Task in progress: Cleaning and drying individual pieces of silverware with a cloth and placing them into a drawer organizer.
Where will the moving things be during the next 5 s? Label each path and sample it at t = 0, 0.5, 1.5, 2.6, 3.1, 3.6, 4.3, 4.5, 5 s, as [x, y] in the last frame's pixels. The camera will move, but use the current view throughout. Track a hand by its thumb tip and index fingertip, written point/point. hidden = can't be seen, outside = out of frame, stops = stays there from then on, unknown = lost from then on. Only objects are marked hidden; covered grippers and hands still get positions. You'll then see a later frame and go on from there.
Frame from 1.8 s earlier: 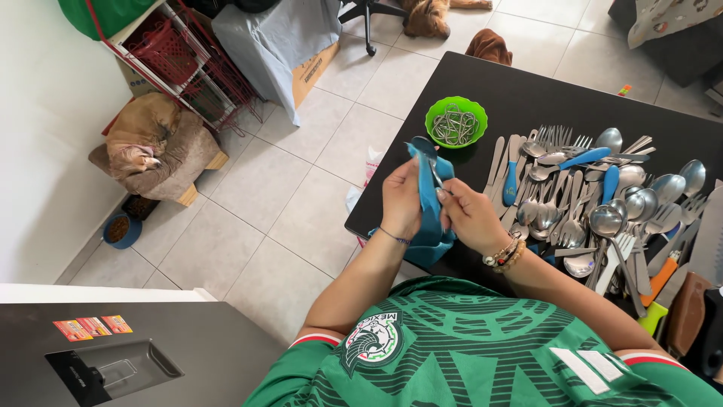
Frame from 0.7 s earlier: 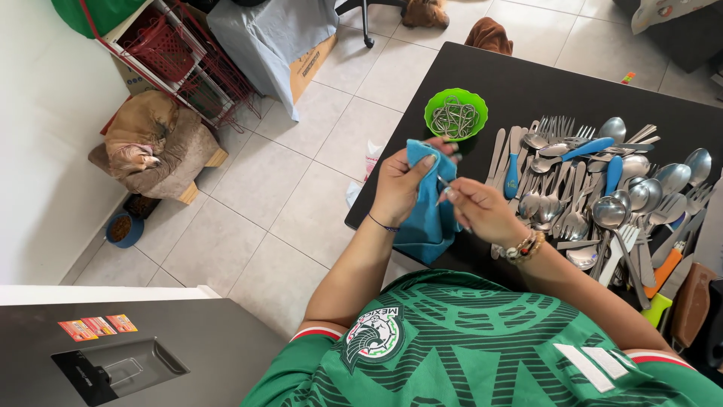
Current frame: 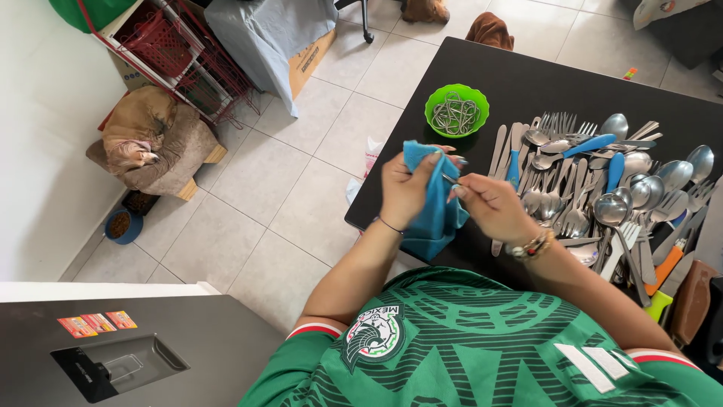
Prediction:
blue cloth: [430, 203] [428, 209] [428, 206] [450, 189] [462, 190] [459, 193] [428, 186] [438, 178] [433, 204]
large steel spoon: [447, 179] [448, 177] [450, 177] [450, 133] [488, 143] [496, 124] [449, 158] [445, 182] [456, 179]
left hand: [436, 153]/[446, 149] [431, 152]/[429, 158] [429, 149]/[424, 156] [459, 164]/[478, 172] [481, 186]/[482, 193] [476, 184]/[480, 192] [396, 134]/[422, 121] [438, 153]/[445, 140] [431, 159]/[430, 160]
right hand: [457, 193]/[449, 198] [463, 191]/[456, 200] [469, 192]/[463, 201] [460, 190]/[453, 199] [478, 158]/[477, 163] [476, 150]/[486, 165] [459, 188]/[458, 200] [452, 193]/[457, 202] [479, 200]/[482, 204]

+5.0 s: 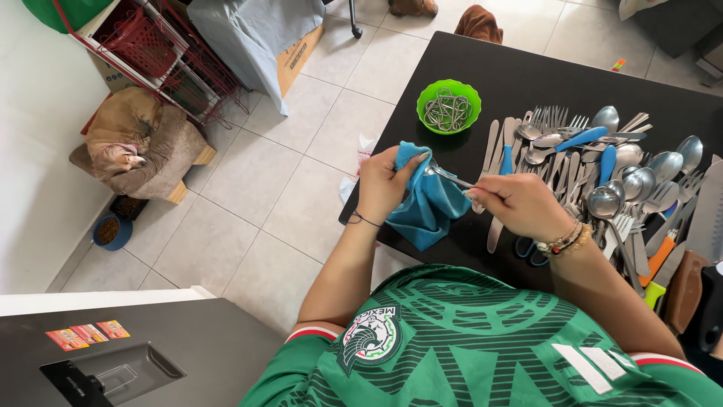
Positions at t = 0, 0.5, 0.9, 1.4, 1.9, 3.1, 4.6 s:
blue cloth: [426, 201] [435, 188] [417, 196] [433, 187] [435, 184] [454, 192] [430, 200]
large steel spoon: [448, 176] [450, 182] [438, 174] [438, 180] [426, 156] [475, 146] [458, 176]
left hand: [423, 156]/[421, 157] [429, 150]/[442, 149] [398, 143]/[405, 156] [412, 147]/[430, 151] [426, 151]/[446, 156] [474, 192]/[476, 199] [433, 162]/[429, 160]
right hand: [471, 197]/[475, 200] [456, 192]/[457, 202] [473, 189]/[467, 206] [453, 196]/[451, 214] [445, 202]/[444, 196] [474, 170]/[471, 171] [482, 192]/[485, 196]

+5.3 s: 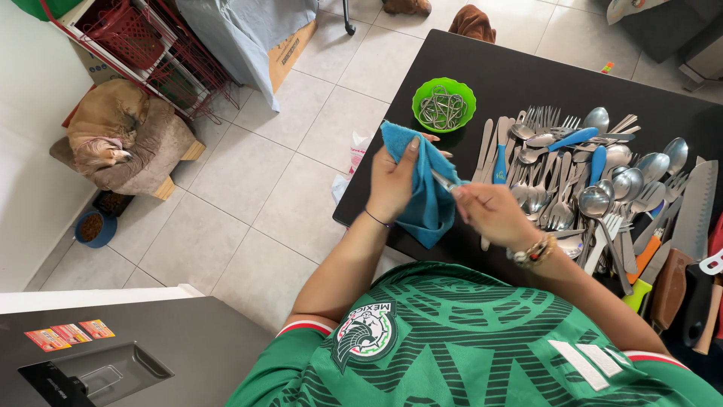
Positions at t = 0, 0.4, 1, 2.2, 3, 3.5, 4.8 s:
blue cloth: [425, 190] [412, 185] [440, 167] [451, 189] [436, 171] [431, 191] [440, 186]
large steel spoon: [441, 179] [428, 172] [438, 150] [496, 123] [445, 176] [460, 175] [453, 183]
left hand: [415, 139]/[434, 140] [390, 130]/[412, 143] [440, 145]/[469, 149] [472, 182]/[482, 195] [435, 140]/[449, 131] [433, 151]/[440, 152] [435, 147]/[454, 138]
right hand: [458, 194]/[467, 218] [462, 198]/[464, 214] [454, 189]/[453, 210] [489, 153]/[480, 158] [449, 187]/[449, 199] [482, 191]/[478, 195] [461, 194]/[458, 206]

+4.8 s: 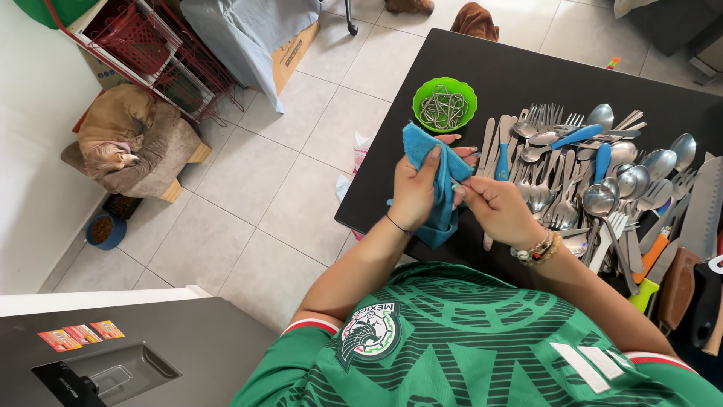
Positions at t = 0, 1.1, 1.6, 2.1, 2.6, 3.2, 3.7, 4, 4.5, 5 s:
blue cloth: [441, 184] [420, 182] [423, 179] [428, 180] [427, 186] [426, 191] [429, 202] [426, 195] [432, 191] [445, 189]
large steel spoon: [454, 181] [437, 171] [434, 169] [431, 178] [434, 173] [437, 176] [463, 171] [465, 158] [441, 179] [440, 138]
left hand: [434, 146]/[453, 136] [405, 130]/[409, 132] [407, 130]/[407, 105] [397, 127]/[413, 111] [412, 130]/[419, 129] [422, 140]/[424, 138] [426, 178]/[425, 172] [417, 155]/[417, 145] [422, 143]/[429, 145] [450, 159]/[464, 159]
right hand: [462, 193]/[459, 204] [469, 200]/[476, 220] [466, 201]/[466, 223] [451, 207]/[454, 225] [458, 204]/[463, 223] [458, 210]/[466, 230] [512, 173]/[514, 187] [522, 172]/[530, 188] [459, 211]/[466, 227] [465, 183]/[461, 201]

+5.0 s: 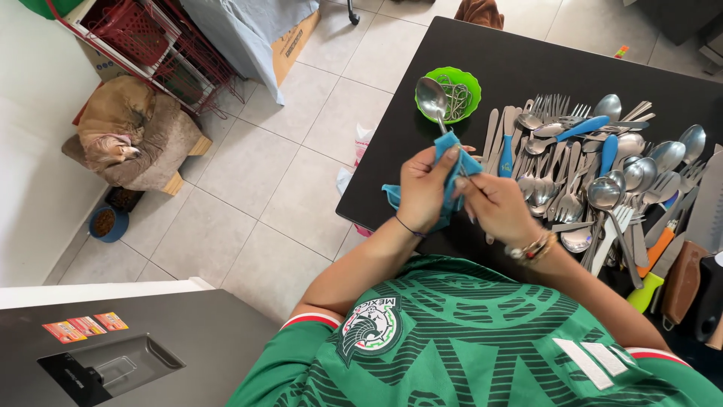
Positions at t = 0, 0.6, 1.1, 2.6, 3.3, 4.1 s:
large steel spoon: [443, 129] [517, 147] [540, 146] outside outside outside
left hand: [454, 150]/[468, 151] [489, 191]/[492, 183] [425, 160]/[421, 134] outside outside outside
right hand: [468, 175]/[464, 193] [511, 154]/[501, 156] [544, 143]/[532, 145] outside outside outside

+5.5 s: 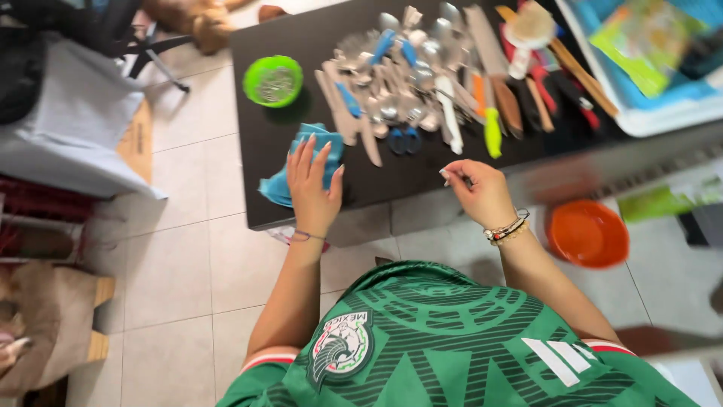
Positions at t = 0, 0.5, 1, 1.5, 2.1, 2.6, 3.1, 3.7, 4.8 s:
blue cloth: [302, 165] [312, 172] [312, 174] [300, 170] [305, 173] [310, 173] [311, 176] [303, 171] [308, 163]
steel spoon: hidden hidden hidden [322, 77] [268, 126] [271, 122] [285, 141] [290, 147] [271, 132]
left hand: [339, 169]/[329, 145] [287, 187]/[275, 172] [296, 161]/[283, 162] [248, 135]/[243, 137] [232, 141]/[214, 124] [228, 129]/[219, 100] [241, 128]/[241, 139] [241, 123]/[234, 112] [234, 119]/[250, 111]
right hand: [448, 172]/[449, 169] [374, 92]/[363, 89] [364, 96]/[361, 95] [329, 77]/[326, 76] [275, 129]/[272, 133] [275, 124]/[283, 135] [296, 145]/[307, 154] [304, 152]/[315, 166] [297, 140]/[304, 155]

